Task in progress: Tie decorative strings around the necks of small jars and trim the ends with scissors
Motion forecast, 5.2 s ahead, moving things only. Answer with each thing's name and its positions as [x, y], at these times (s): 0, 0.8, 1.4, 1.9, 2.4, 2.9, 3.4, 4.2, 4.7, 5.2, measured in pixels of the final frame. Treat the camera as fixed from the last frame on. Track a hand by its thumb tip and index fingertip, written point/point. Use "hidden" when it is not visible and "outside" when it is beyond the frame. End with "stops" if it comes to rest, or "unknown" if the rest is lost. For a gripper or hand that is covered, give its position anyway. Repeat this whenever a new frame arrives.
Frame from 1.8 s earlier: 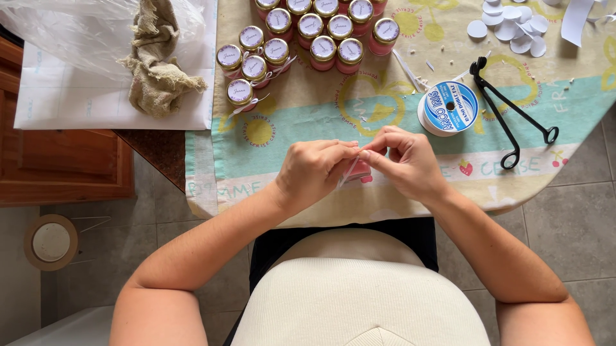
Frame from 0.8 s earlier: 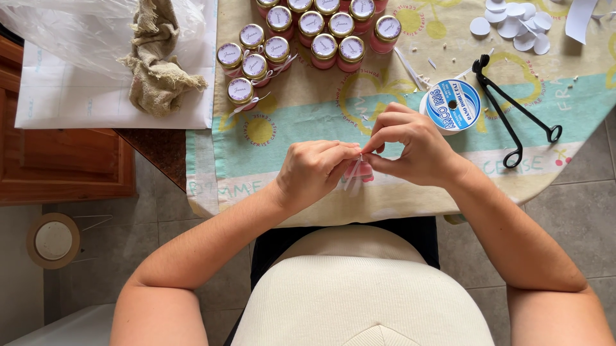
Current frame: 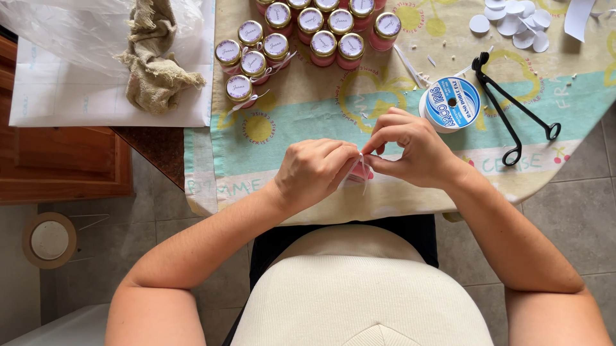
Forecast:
small pink jar with gold lid and white ribbon: [359, 168] [356, 170] [353, 170] [359, 167] [364, 169] [359, 169] [355, 165] [349, 165] [351, 162] [356, 155]
left hand: [353, 152]/[356, 156] [346, 155]/[348, 161] [342, 160]/[347, 142] [347, 165]/[345, 156] [350, 170]/[348, 167] [366, 186]/[358, 148] [365, 179]/[355, 146] [359, 173]/[351, 146] [362, 178]/[348, 144] [357, 166]/[349, 167]
right hand: [366, 155]/[364, 155] [371, 157]/[373, 161] [376, 183]/[372, 141] [358, 181]/[360, 166] [362, 182]/[368, 171] [360, 186]/[372, 165] [371, 175]/[372, 176] [365, 183]/[366, 186] [367, 171]/[366, 172] [366, 164]/[366, 168]

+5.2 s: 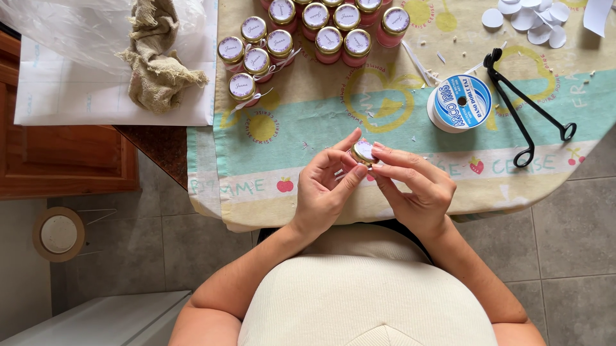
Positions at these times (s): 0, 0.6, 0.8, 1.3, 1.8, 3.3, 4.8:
small pink jar with gold lid and white ribbon: [362, 157] [361, 158] [359, 154] [368, 157] [380, 146] [364, 142] [360, 141]
black wick-trimmer scissors: [523, 104] [523, 104] [523, 104] [523, 104] [523, 104] [523, 104] [435, 176]
left hand: [363, 168]/[355, 168] [355, 162]/[352, 170] [355, 159]/[350, 160] [361, 162]/[358, 134] [386, 160]/[383, 131] [376, 127]/[383, 126] [366, 129]/[388, 108]
right hand: [372, 166]/[372, 170] [371, 169]/[372, 172] [365, 179]/[376, 156] [366, 179]/[390, 125] [390, 150]/[392, 139] [504, 109]/[515, 101] [474, 216]/[457, 207]

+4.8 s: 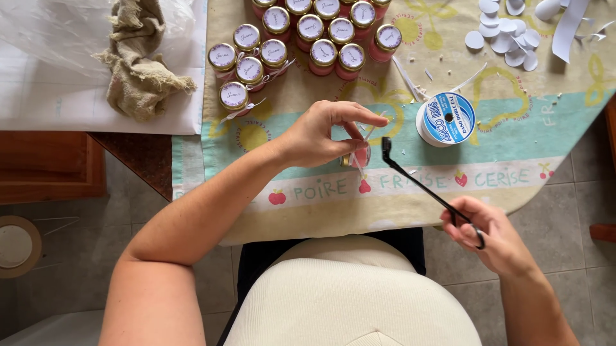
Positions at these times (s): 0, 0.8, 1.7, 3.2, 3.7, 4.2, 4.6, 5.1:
small pink jar with gold lid and white ribbon: [356, 156] [353, 158] [353, 143] [359, 151] [360, 152] [357, 147] [357, 146] [357, 156]
black wick-trimmer scissors: [429, 192] [404, 180] [421, 204] [415, 199] [411, 197] [510, 126] [505, 120] [536, 138]
left hand: [362, 144]/[386, 125] [359, 147]/[384, 126] [360, 151]/[364, 146] [363, 150]/[360, 152] [365, 151]/[360, 152] [357, 162]/[349, 137] [355, 155]/[378, 121] [353, 177]/[358, 146]
right hand: [463, 229]/[444, 219] [434, 214]/[434, 215] [459, 240]/[438, 233] [454, 230]/[432, 228] [440, 234]/[441, 231] [507, 164]/[520, 160] [497, 158]/[526, 144] [528, 181]/[541, 180]

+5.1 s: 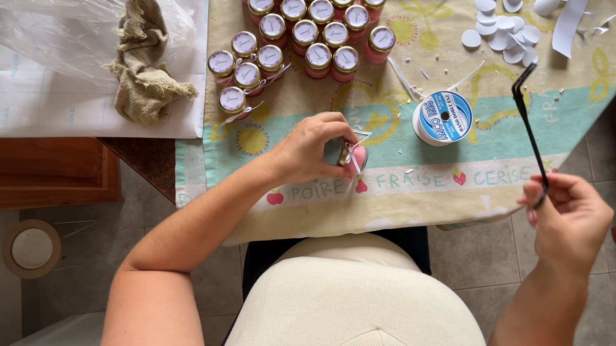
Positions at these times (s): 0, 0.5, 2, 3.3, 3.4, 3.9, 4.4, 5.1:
black wick-trimmer scissors: [530, 135] [425, 202] [491, 138] [422, 219] [422, 219] [428, 210] [426, 210] [430, 205]
left hand: [350, 177]/[354, 147] [363, 139]/[357, 146] [346, 172]/[355, 136] [356, 174]/[350, 139] [356, 170]/[355, 140] [364, 153]/[365, 141] [364, 151]/[359, 152] [355, 157]/[365, 150]
right hand: [529, 179]/[543, 178] [456, 244]/[434, 230] [498, 178]/[504, 174] [458, 253]/[438, 244] [460, 253]/[438, 244] [465, 246]/[444, 237] [466, 240]/[440, 238] [473, 234]/[450, 231]

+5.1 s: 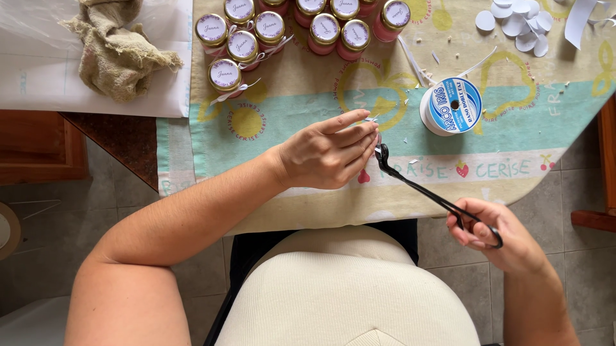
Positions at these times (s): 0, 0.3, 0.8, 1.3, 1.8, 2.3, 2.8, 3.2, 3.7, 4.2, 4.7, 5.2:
small pink jar with gold lid and white ribbon: [370, 141] [369, 141] [370, 141] [369, 141] [366, 139] [370, 144] [379, 158] stops
black wick-trimmer scissors: [435, 197] [438, 192] [442, 190] [468, 179] [516, 102] [520, 107] stops
left hand: [368, 146]/[377, 139] [369, 146]/[377, 138] [369, 147]/[378, 139] [371, 146]/[378, 137] [361, 158]/[372, 94] [354, 150]/[392, 121] [348, 160]/[377, 127] [360, 168]/[352, 160] [360, 159]/[355, 161] [360, 162]/[356, 164] [360, 165]/[358, 164] [366, 159]/[359, 163]
right hand: [478, 228]/[450, 223] [485, 221]/[458, 219] [487, 216]/[468, 217] [497, 218]/[492, 215] [500, 141]/[527, 136] [415, 154]/[409, 148] [400, 162]/[391, 147] [380, 168]/[374, 169] [380, 167]/[377, 173] [383, 165]/[375, 173] [383, 165]/[383, 172] [383, 163]/[388, 172]

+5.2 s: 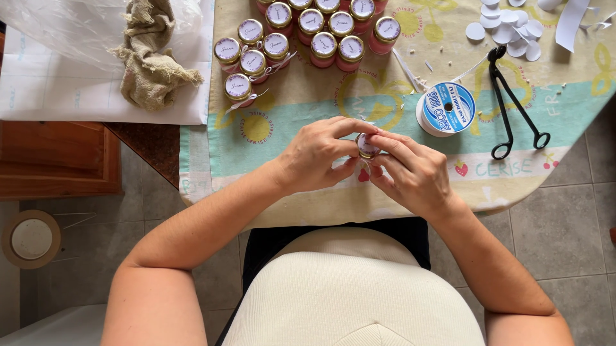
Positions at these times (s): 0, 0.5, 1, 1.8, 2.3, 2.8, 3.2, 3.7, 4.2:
small pink jar with gold lid and white ribbon: [368, 146] [365, 148] [362, 142] [283, 86] [281, 86] stops
small pink jar with gold lid: [323, 49] [323, 49] [323, 49] [323, 49] [323, 49] [323, 87] [336, 130] [368, 159] [372, 156]
left hand: [359, 155]/[352, 158] [353, 170]/[359, 136] [366, 159]/[364, 110] [294, 99]/[286, 78] [307, 60]/[327, 40] [322, 101]/[337, 87] [333, 141]/[355, 127] [366, 175]/[375, 143] [366, 169]/[377, 142]
right hand: [374, 158]/[379, 165] [388, 158]/[380, 157] [362, 174]/[379, 158] [394, 151]/[395, 144] [400, 153]/[402, 145] [399, 154]/[399, 147] [396, 153]/[396, 147] [392, 158]/[395, 151] [570, 184]/[513, 173]

